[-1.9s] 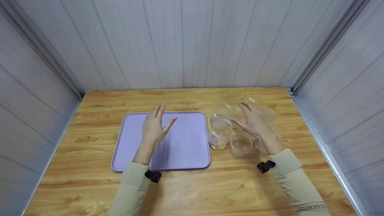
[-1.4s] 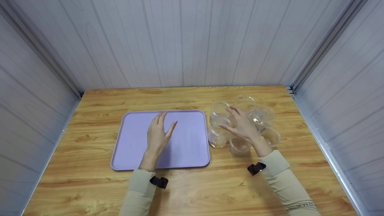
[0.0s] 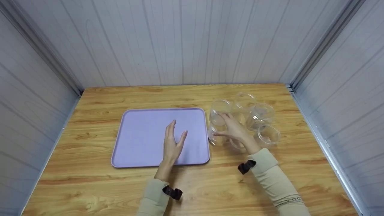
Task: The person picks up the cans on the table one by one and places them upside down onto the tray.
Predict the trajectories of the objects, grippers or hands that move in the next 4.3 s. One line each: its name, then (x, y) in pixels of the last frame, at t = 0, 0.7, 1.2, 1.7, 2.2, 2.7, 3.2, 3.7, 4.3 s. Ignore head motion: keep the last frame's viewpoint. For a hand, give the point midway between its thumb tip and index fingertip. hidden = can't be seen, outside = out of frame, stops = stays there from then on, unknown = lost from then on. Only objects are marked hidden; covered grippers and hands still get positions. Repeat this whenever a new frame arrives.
tall clear plastic jar: (218, 130) (219, 128) (215, 130) (209, 133) (205, 135) (204, 136) stops
left hand: (179, 125) (181, 127) (182, 127) (182, 128) (185, 129) (188, 131) (190, 133) (190, 133) (187, 130)
right hand: (213, 121) (220, 122) (220, 123) (219, 126) (218, 128) (219, 129) (217, 130) (217, 130) (220, 129)

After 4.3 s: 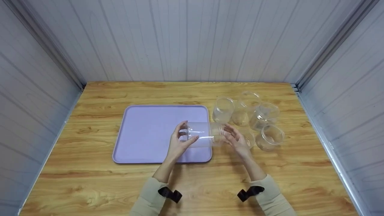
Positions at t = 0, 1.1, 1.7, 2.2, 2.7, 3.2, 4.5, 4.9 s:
tall clear plastic jar: (204, 134) (194, 124) (194, 121) (193, 118) (193, 115) (194, 112) stops
left hand: (190, 128) (190, 116) (194, 113) (194, 109) (195, 106) (197, 103) (199, 102) (201, 96)
right hand: (223, 128) (225, 133) (229, 134) (231, 135) (233, 136) (232, 138) (234, 135) (235, 133)

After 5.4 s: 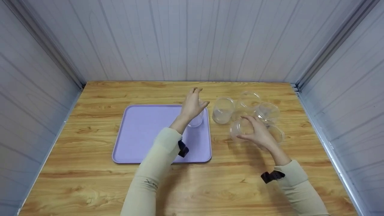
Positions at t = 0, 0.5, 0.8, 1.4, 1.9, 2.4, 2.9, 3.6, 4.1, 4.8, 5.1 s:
short clear plastic jar: (241, 129) (239, 122) (236, 121) (231, 124) (227, 129) (224, 130) (221, 131) (219, 133) (216, 135) (201, 136) (194, 136)
left hand: (203, 94) (201, 95) (200, 98) (199, 107) (202, 115) (210, 121) (213, 126) (212, 129) (210, 131) (198, 131) (193, 130)
right hand: (237, 125) (237, 117) (236, 116) (233, 118) (230, 120) (227, 121) (223, 122) (221, 124) (220, 125) (225, 127) (229, 127)

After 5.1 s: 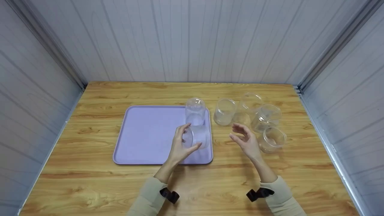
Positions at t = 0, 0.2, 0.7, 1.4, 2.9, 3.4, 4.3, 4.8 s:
short clear plastic jar: (196, 137) (191, 138) (185, 136) (179, 134) (168, 124) (166, 121) (165, 118) (166, 117)
left hand: (194, 132) (190, 132) (183, 131) (178, 127) (171, 116) (170, 113) stops
right hand: (230, 129) (232, 129) (238, 131) (248, 129) (266, 130) stops

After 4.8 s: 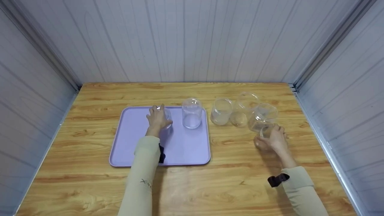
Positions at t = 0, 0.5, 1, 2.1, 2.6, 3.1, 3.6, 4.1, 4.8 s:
wide clear plastic jar: (268, 138) (267, 139) (266, 139) (260, 129) (254, 125) (247, 122) (241, 121) (237, 120) (232, 123)
left hand: (166, 112) (166, 112) (165, 108) (158, 99) (161, 100) (165, 103) (169, 107) (177, 108) (189, 113)
right hand: (265, 130) (265, 132) (265, 132) (258, 122) (253, 117) (249, 115) (245, 114) (241, 115) (236, 117)

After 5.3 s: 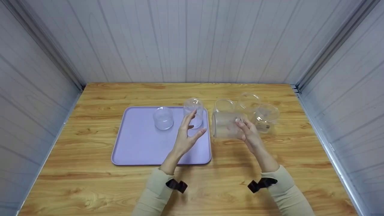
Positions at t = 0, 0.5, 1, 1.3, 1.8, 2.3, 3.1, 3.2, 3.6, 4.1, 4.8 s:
wide clear plastic jar: (229, 125) (226, 127) (221, 129) (219, 130) (218, 131) (216, 131) (206, 132) (205, 133) (197, 134) (185, 135) (169, 139)
left hand: (199, 118) (205, 122) (207, 123) (208, 124) (208, 125) (206, 126) (201, 127) (200, 127) (193, 128) (182, 128) (166, 131)
right hand: (235, 119) (229, 121) (226, 122) (223, 122) (222, 122) (220, 122) (221, 121) (221, 121) (226, 117) (232, 110) (239, 102)

